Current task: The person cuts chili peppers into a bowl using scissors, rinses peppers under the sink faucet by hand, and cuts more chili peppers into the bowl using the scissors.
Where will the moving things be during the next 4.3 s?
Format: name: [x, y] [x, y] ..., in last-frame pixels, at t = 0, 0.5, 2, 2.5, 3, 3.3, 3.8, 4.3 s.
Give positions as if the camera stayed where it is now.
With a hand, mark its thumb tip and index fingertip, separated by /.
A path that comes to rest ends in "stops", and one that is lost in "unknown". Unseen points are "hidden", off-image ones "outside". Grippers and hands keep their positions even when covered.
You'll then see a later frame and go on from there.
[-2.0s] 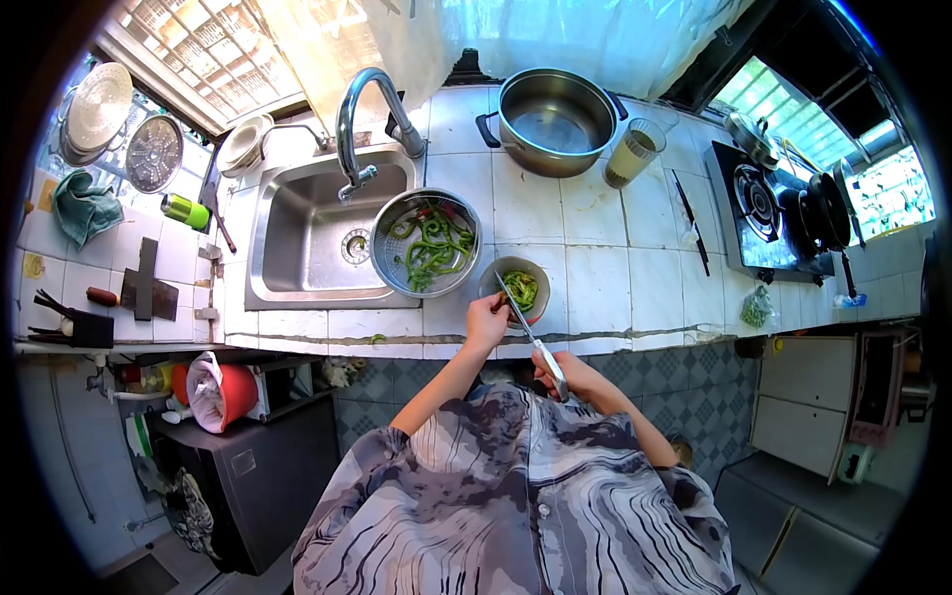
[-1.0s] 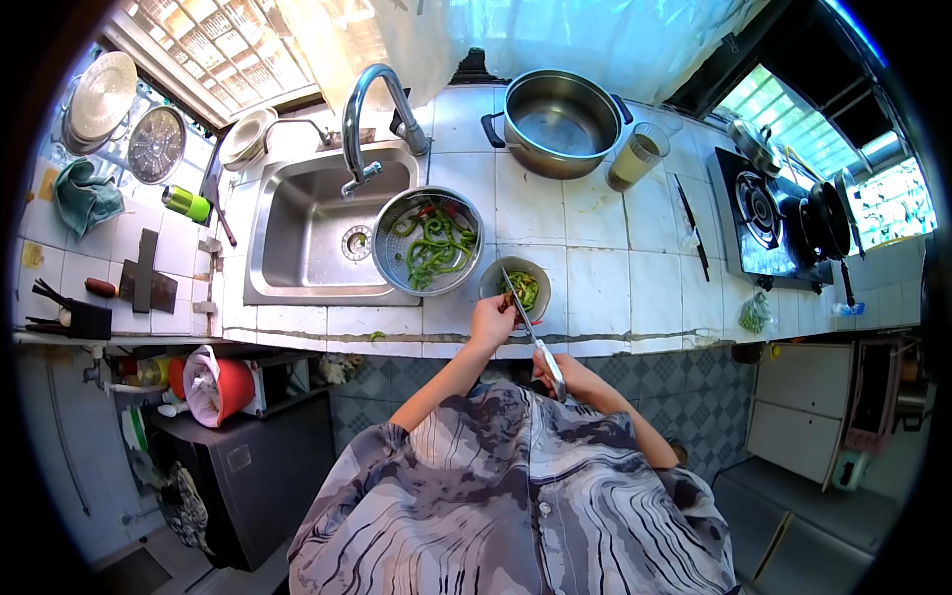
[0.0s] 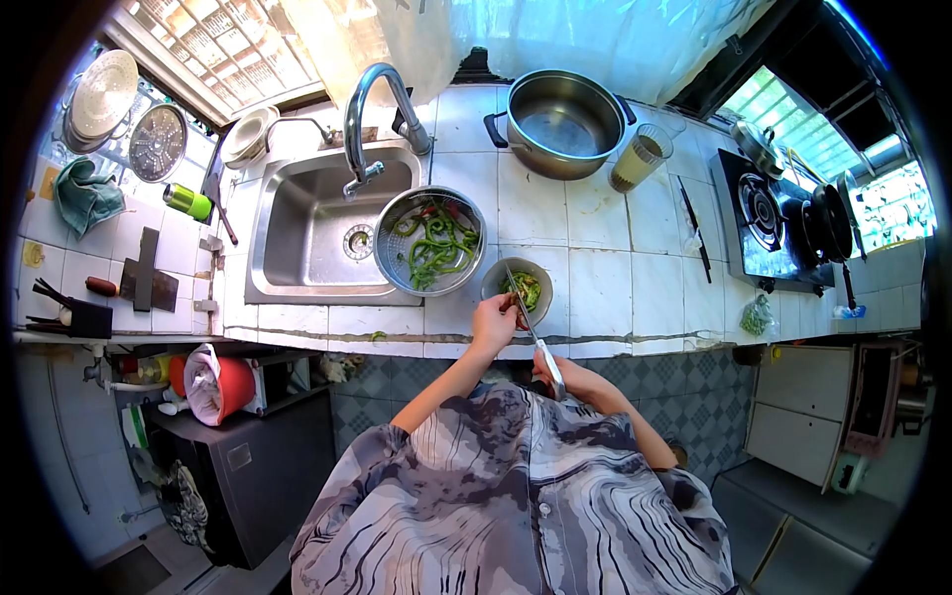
right hand: [532, 359]/[537, 375] [522, 347]/[523, 371] [539, 370]/[556, 363] stops

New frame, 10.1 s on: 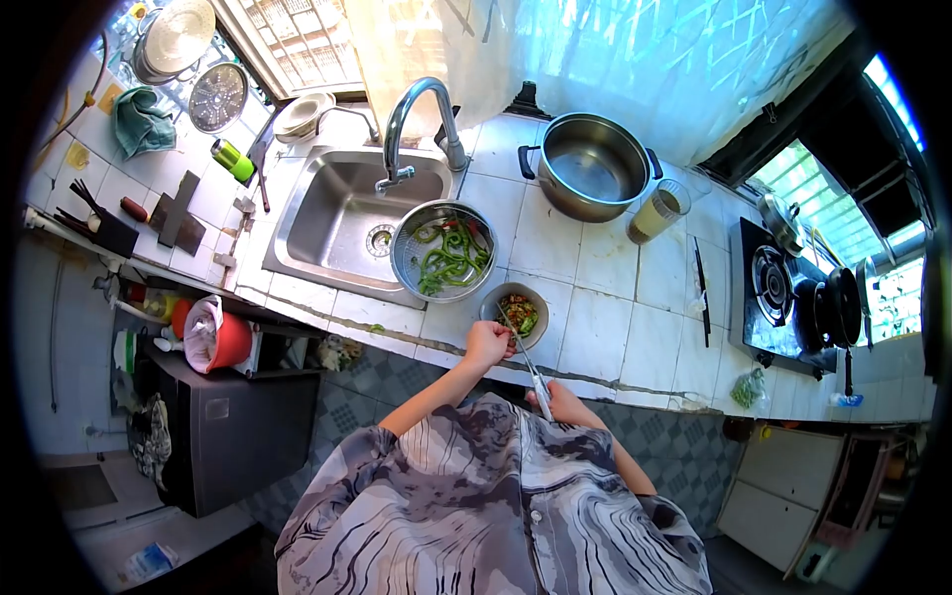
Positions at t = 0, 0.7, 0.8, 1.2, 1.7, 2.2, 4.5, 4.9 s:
metal kitchen scissors: [533, 370] [552, 375] [555, 364] [557, 319] [478, 84] [432, 103] [552, 285] [553, 336]
left hand: [507, 331]/[512, 338] [515, 336]/[513, 341] [515, 331]/[508, 331] [411, 242]/[418, 245] [390, 202]/[398, 207] [392, 198]/[394, 210] [343, 215]/[343, 215] [321, 207]/[319, 208]
right hand: [526, 400]/[539, 396] [547, 402]/[563, 394] [550, 397]/[568, 388] [544, 344]/[554, 344] [485, 104]/[492, 96] [446, 113]/[452, 104] [525, 314]/[542, 308] [522, 348]/[532, 348]

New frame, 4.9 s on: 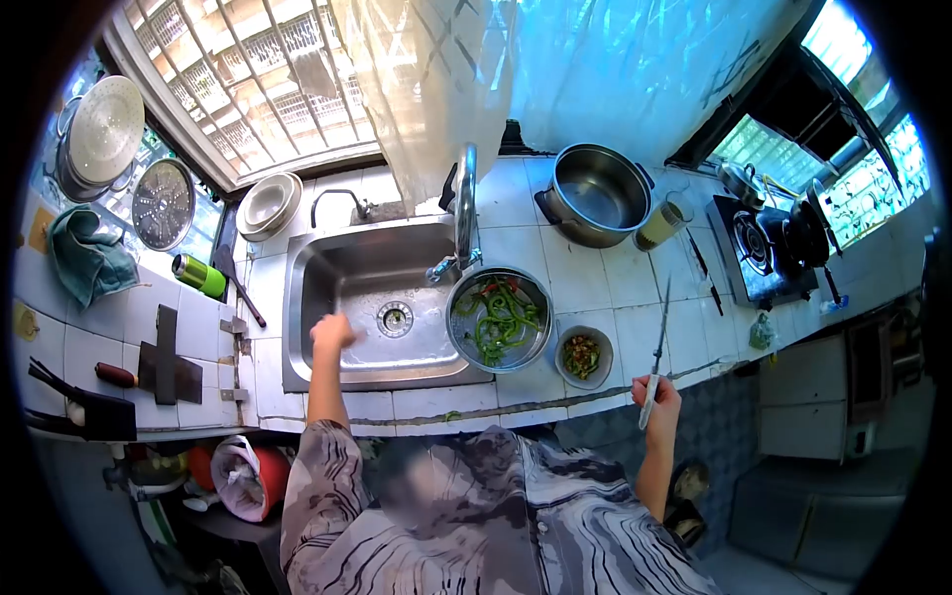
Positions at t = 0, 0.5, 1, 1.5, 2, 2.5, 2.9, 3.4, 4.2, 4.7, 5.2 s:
metal kitchen scissors: [656, 366] [629, 370] [661, 373] [684, 363] [653, 356] [569, 356] [473, 358] [461, 371] [606, 400] stops
long green chili pepper: hidden hidden hidden [507, 286] [509, 305] [514, 344] [444, 377] [432, 379] [591, 382] [587, 381] [583, 378]
left hand: [345, 309]/[339, 310] [512, 307]/[505, 307] [522, 299]/[505, 295] [518, 289]/[509, 287] [510, 293]/[516, 289] [519, 335]/[523, 325] [440, 365]/[441, 350] [428, 375]/[435, 366] [597, 389]/[598, 379] [592, 389]/[590, 370] [585, 385]/[583, 368]
right hand: [636, 386]/[641, 382] [618, 398]/[624, 392] [657, 405]/[663, 398] [683, 395]/[687, 388] [654, 390]/[657, 382] [575, 389]/[580, 374] [488, 387]/[493, 366] [474, 391]/[492, 386] [605, 419]/[605, 420] [621, 412]/[623, 425] [618, 414]/[617, 420]

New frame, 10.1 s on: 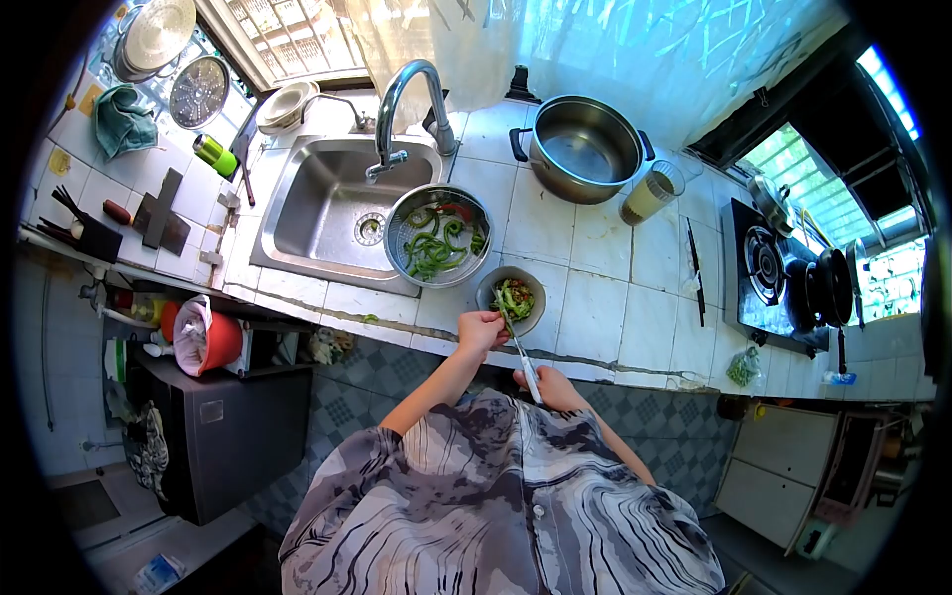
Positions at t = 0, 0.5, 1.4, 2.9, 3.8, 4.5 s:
metal kitchen scissors: [524, 357] [523, 356] [523, 357] [550, 337] [556, 341] [553, 358]
long green chili pepper: [504, 315] [501, 310] [500, 309] [496, 308] [499, 299] [498, 295]
left hand: [502, 318]/[504, 316] [502, 315]/[503, 311] [501, 316]/[503, 307] [491, 313]/[485, 303] [489, 305]/[489, 296] [500, 304]/[499, 293]
right hand: [517, 375]/[531, 383] [516, 375]/[529, 380] [516, 374]/[531, 381] [543, 374]/[578, 370] [553, 377]/[590, 367] [548, 383]/[572, 388]

